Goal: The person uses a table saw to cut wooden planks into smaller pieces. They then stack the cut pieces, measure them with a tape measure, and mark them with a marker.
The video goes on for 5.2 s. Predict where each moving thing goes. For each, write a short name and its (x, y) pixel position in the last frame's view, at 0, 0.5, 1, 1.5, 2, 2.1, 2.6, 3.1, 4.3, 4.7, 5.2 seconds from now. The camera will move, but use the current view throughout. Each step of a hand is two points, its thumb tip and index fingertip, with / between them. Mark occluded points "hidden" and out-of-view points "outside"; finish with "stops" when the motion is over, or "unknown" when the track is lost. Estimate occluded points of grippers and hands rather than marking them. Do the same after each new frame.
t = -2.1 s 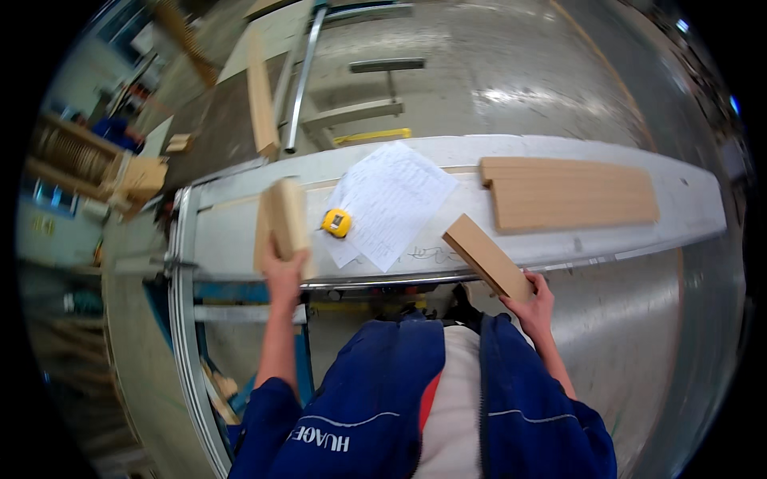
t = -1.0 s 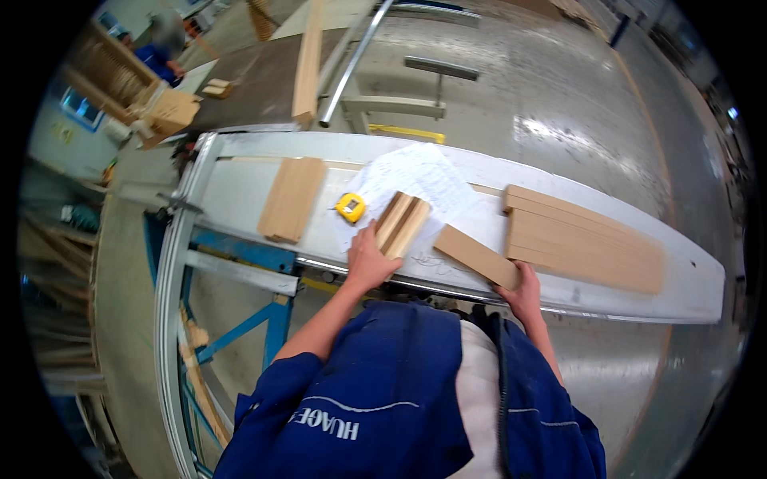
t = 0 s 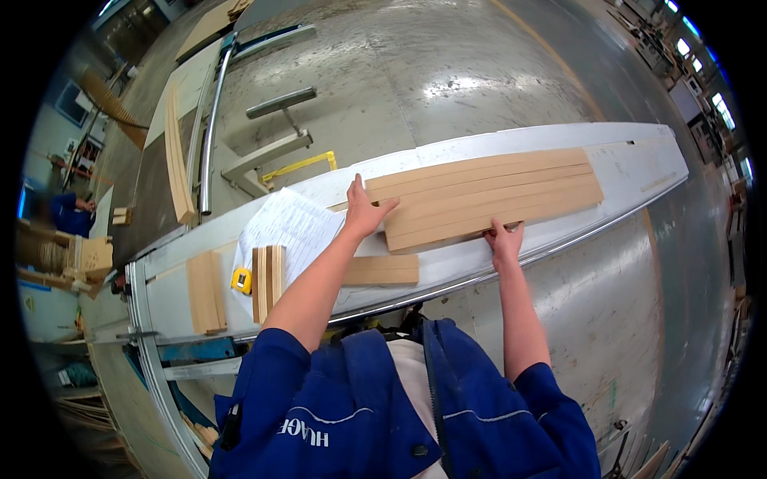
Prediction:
single short MDF strip: (374, 269) (374, 269) (358, 277) (372, 272) (376, 289) (378, 291) (369, 291) (365, 286) stops
bundle of short MDF strips: (206, 291) (206, 291) (206, 291) (211, 287) (209, 275) (241, 257) (359, 248) (354, 248) stops
bundle of long MDF strips: (491, 195) (497, 181) (489, 179) stops
left hand: (398, 203)/(354, 176) (411, 195)/(376, 170) (349, 293)/(346, 257) (229, 300)/(188, 296) (225, 298)/(191, 271) (249, 296)/(217, 252) (343, 281)/(343, 226) (334, 263)/(318, 218) (331, 260)/(295, 239) (330, 261)/(297, 239) (332, 277)/(302, 256)
right hand: (495, 218)/(519, 218) (499, 205)/(522, 205) (390, 288)/(385, 253) (398, 280)/(378, 256) (402, 288)/(379, 273) (402, 292)/(378, 276) (402, 297)/(418, 252) (386, 291)/(417, 250) (384, 230)/(400, 202) (383, 231)/(395, 204) (389, 246)/(398, 219)

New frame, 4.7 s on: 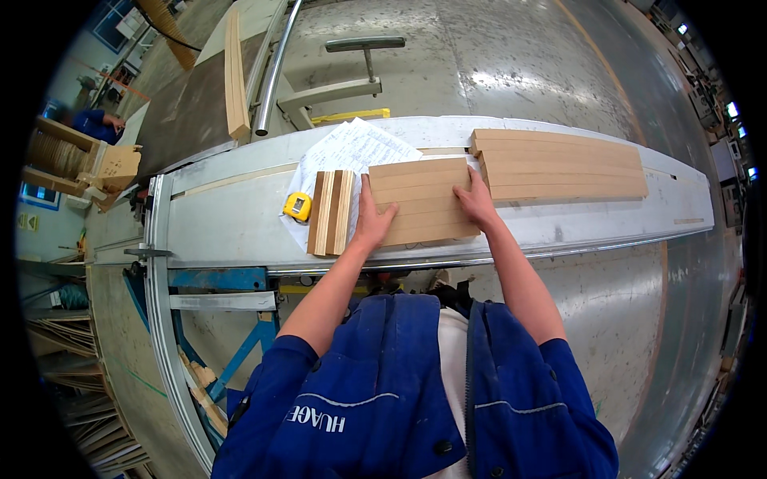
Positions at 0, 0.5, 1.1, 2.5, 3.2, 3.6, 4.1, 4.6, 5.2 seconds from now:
striped stack of plywood and MDF blocks: (331, 212) (331, 212) (331, 212) (331, 212) (331, 212) (332, 212) (349, 219) (355, 222) (355, 223)
left hand: (394, 205)/(362, 176) (395, 221)/(366, 194) (394, 219)/(363, 192) (387, 247)/(376, 234) (388, 245)/(378, 236) (354, 243)/(320, 218) (372, 253)/(331, 231) (383, 257)/(341, 232) (384, 260)/(349, 231)
right hand: (455, 188)/(469, 165) (457, 203)/(468, 180) (456, 203)/(471, 180) (464, 232)/(474, 222) (469, 233)/(479, 223) (467, 232)/(482, 217) (467, 225)/(482, 206) stops

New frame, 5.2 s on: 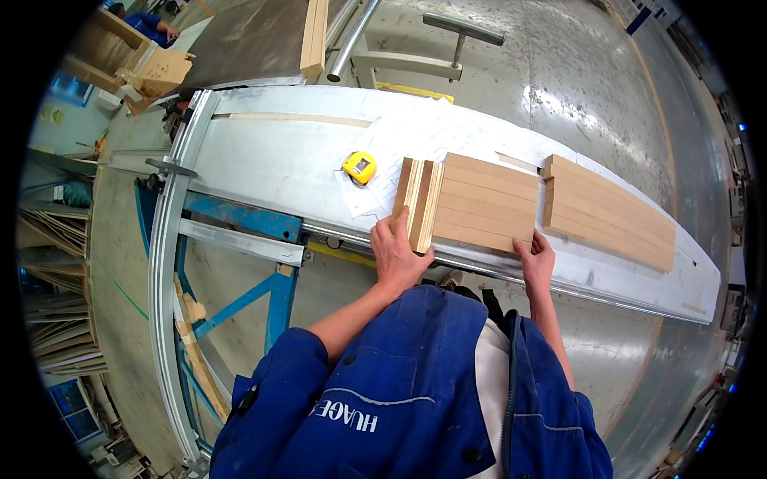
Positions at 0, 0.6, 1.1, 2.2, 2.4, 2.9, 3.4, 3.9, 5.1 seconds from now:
yellow tape measure: (360, 166) (360, 166) (360, 166) (360, 166) (362, 168) (384, 231) (405, 264) (350, 238) (354, 241)
left hand: (429, 249)/(404, 208) (433, 236)/(396, 183) (431, 235)/(400, 184) (418, 220)/(395, 179) (374, 183)/(362, 152) (380, 248)/(394, 221) (408, 283)/(412, 266) (364, 238)/(360, 236) (374, 234)/(381, 234)
right hand: (516, 240)/(529, 228) (522, 197)/(540, 193) (523, 202)/(543, 197) (519, 213)/(538, 197) (532, 210)/(553, 197) (421, 245)/(405, 242) (417, 279)/(420, 276) (524, 268)/(523, 268) (526, 263)/(527, 260)

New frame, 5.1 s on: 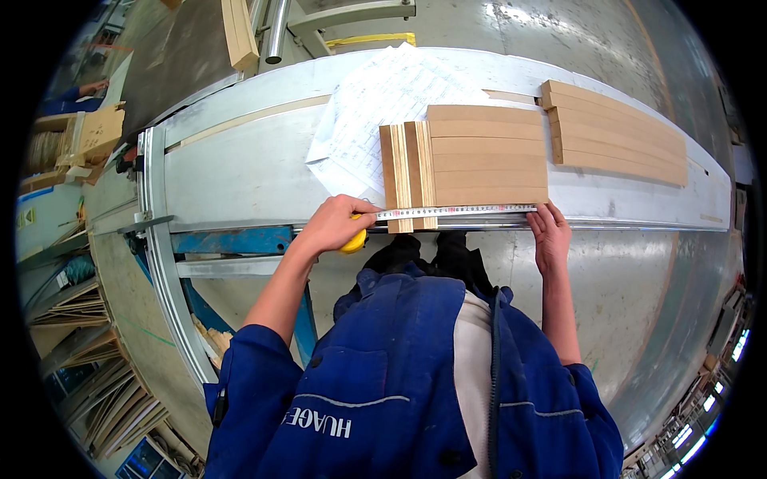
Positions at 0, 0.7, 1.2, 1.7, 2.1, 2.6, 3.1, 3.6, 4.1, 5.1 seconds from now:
right hand: (543, 205)/(543, 198) (545, 202)/(543, 197) (545, 201)/(543, 197) (545, 207)/(545, 201) (547, 209)/(548, 202) (541, 213)/(546, 201) (541, 209)/(547, 197) (543, 208)/(539, 184) (548, 217)/(540, 185) (555, 217)/(545, 187)

